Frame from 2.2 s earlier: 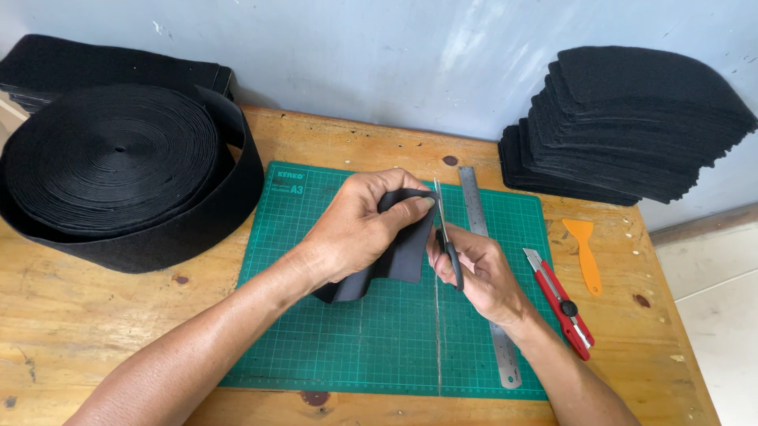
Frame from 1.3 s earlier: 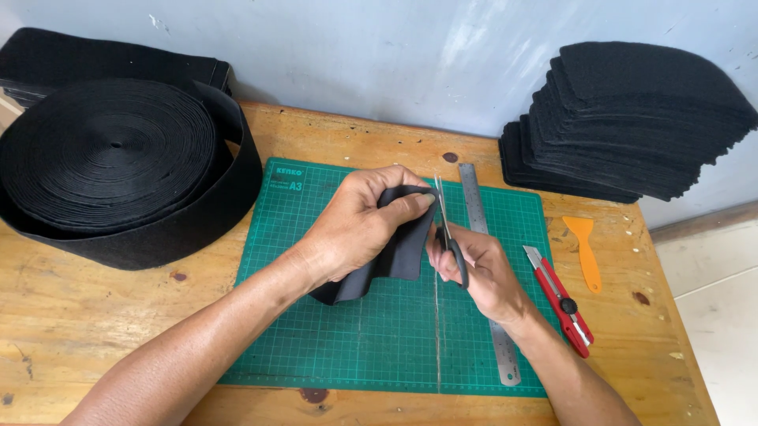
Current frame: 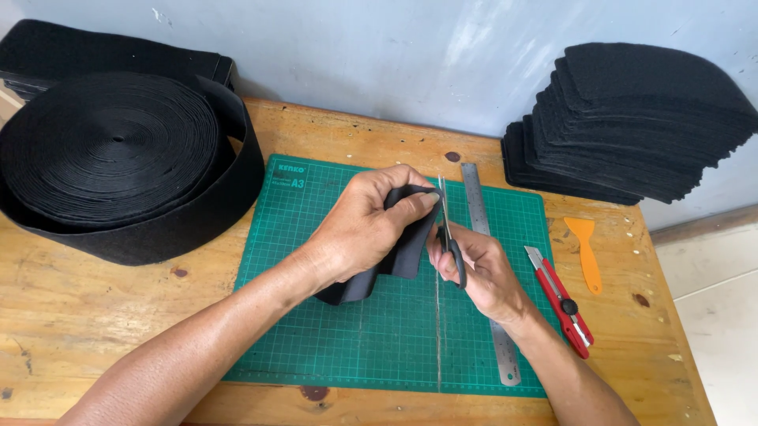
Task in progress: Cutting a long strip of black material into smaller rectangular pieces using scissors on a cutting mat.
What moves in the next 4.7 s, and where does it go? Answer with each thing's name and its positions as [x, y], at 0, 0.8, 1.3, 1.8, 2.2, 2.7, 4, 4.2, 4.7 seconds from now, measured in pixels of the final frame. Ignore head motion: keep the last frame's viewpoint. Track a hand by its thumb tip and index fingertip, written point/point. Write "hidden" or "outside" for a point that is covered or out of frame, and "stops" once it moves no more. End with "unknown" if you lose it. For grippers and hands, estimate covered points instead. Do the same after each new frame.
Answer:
black rectangular fabric piece: [381, 253] [375, 251] [376, 248] [377, 249] [376, 249] [375, 248] [375, 249] [375, 249] [358, 237]
right hand: [434, 255]/[433, 276] [437, 256]/[437, 278] [433, 254]/[439, 275] [432, 254]/[437, 275] [429, 256]/[434, 273] [430, 253]/[438, 277] [430, 253]/[438, 277] [432, 254]/[436, 278] [442, 260]/[453, 275]

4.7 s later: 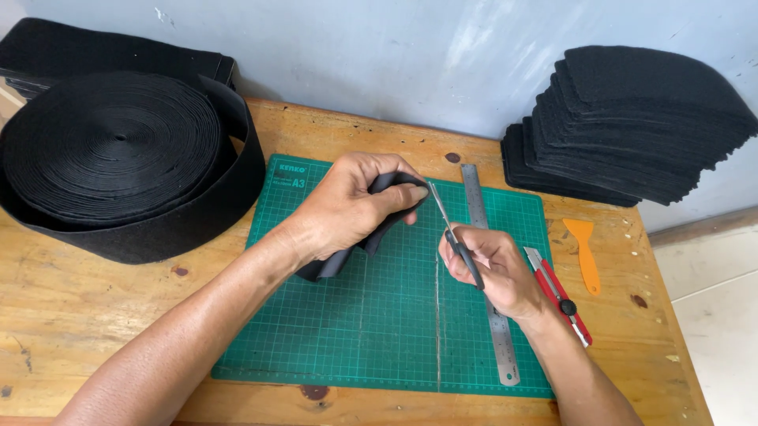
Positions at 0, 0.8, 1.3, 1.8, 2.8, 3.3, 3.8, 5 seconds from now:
black-handled scissors: [452, 233] [445, 236] [445, 238] [444, 236] [475, 217] [466, 222] [448, 233] [450, 235]
black rectangular fabric piece: [360, 237] [356, 239] [354, 240] [353, 241] [392, 244] [393, 238] [394, 246] [375, 247]
left hand: [419, 199]/[429, 204] [417, 201]/[425, 204] [415, 203]/[423, 209] [414, 199]/[421, 208] [428, 196]/[429, 177] [426, 191]/[422, 174] [430, 189]/[432, 189] [424, 194]/[430, 196]
right hand: [444, 261]/[454, 276] [434, 264]/[450, 283] [433, 265]/[452, 286] [435, 261]/[456, 285] [464, 230]/[458, 256] [452, 240]/[451, 263] [429, 259]/[445, 272] [438, 256]/[441, 274]

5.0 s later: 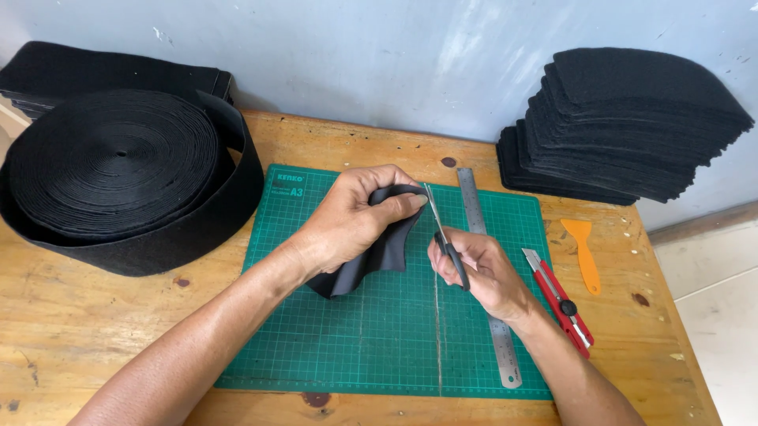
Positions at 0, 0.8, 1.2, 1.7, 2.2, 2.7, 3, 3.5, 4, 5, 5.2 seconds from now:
black rectangular fabric piece: [371, 252] [371, 252] [369, 253] [370, 253] [357, 248] [349, 248] [347, 248] stops
left hand: [417, 198]/[423, 200] [415, 198]/[420, 202] [414, 199]/[420, 202] [416, 198]/[421, 202] [413, 203]/[417, 208] [411, 214]/[413, 218] [409, 214]/[412, 218] [409, 217]/[410, 221] [407, 217]/[412, 220] stops
right hand: [434, 259]/[438, 277] [431, 258]/[438, 280] [429, 257]/[438, 280] [426, 258]/[436, 280] [434, 264]/[441, 283] [427, 270]/[443, 287] [427, 269]/[448, 285] [428, 274]/[448, 288] [426, 271]/[442, 288] [422, 272]/[444, 290] [420, 275]/[444, 291]

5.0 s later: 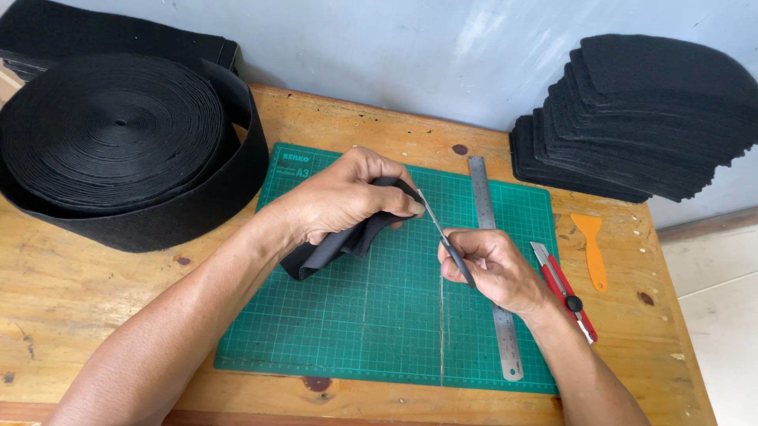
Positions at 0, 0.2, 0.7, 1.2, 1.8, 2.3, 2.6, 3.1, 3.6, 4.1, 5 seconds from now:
black-handled scissors: [444, 238] [448, 240] [445, 239] [445, 238] [470, 210] [473, 206] [478, 197] [487, 195] [531, 176] [426, 231] [476, 216]
black rectangular fabric piece: [349, 235] [351, 235] [350, 235] [350, 235] [374, 271] [404, 247] [400, 236] [404, 265] [408, 179] [364, 166] [377, 239]
left hand: [419, 208]/[423, 211] [419, 210]/[422, 213] [420, 210]/[421, 213] [419, 209]/[422, 212] [436, 251]/[431, 226] [446, 199]/[448, 195] [429, 165]/[430, 187] [448, 223]/[448, 221] [362, 137]/[340, 111] [345, 90]/[322, 88] [407, 169]/[384, 133]
right hand: [432, 263]/[453, 282] [430, 266]/[454, 283] [431, 264]/[455, 284] [431, 263]/[460, 284] [445, 234]/[459, 198] [450, 235]/[470, 200] [457, 225]/[483, 198] [466, 225]/[492, 199] [504, 198]/[533, 178] [415, 272]/[428, 240] [460, 242]/[464, 252]

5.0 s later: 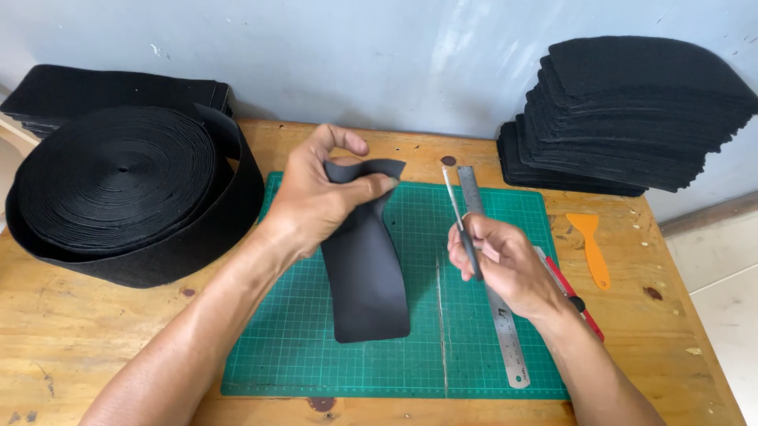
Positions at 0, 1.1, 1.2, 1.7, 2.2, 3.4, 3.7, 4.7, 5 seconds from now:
black-handled scissors: [461, 225] [436, 239] stops
black rectangular fabric piece: [365, 256] [369, 288] [368, 288] [366, 290] [384, 305] [388, 310] [388, 309] [375, 308] [369, 305]
left hand: [387, 187]/[364, 155] [412, 199]/[419, 195] [410, 200]/[418, 197] [409, 201]/[417, 200] [422, 207]/[428, 205] [421, 209]/[429, 207] [423, 209]/[433, 207] [422, 209]/[433, 207] [416, 205]/[430, 205]
right hand: [447, 252]/[453, 261] [419, 260]/[441, 279] [419, 260]/[441, 280] [418, 259]/[439, 280] [419, 260]/[432, 275] [424, 254]/[425, 274] [422, 255]/[423, 274] stops

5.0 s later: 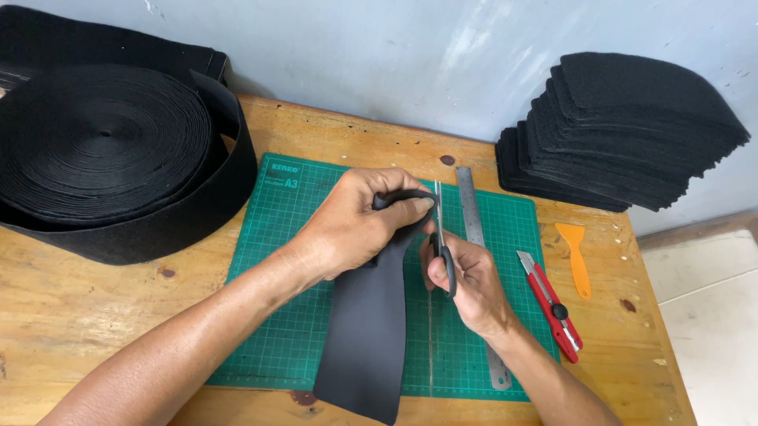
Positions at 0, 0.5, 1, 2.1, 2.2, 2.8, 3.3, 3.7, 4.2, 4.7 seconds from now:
black-handled scissors: [442, 240] [440, 241] [436, 244] [435, 250] [436, 250] [434, 251] [434, 252] [437, 247] [489, 215] [449, 233]
black rectangular fabric piece: [370, 303] [352, 302] [334, 298] [318, 304] [317, 304] [315, 304] [315, 303] [313, 302] [370, 292] [396, 307]
left hand: [426, 204]/[440, 205] [421, 206]/[435, 213] [410, 207]/[426, 213] [404, 215]/[420, 219] [403, 217]/[419, 221] [402, 216]/[416, 223] [401, 216]/[415, 222] [399, 217]/[414, 223] [417, 199]/[424, 192] [428, 204]/[431, 199]
right hand: [423, 258]/[419, 280] [425, 262]/[423, 281] [424, 268]/[426, 287] [426, 272]/[432, 294] [426, 272]/[434, 294] [428, 276]/[431, 297] [429, 271]/[432, 298] [429, 272]/[447, 291] [484, 230]/[466, 257] [435, 251]/[431, 270]

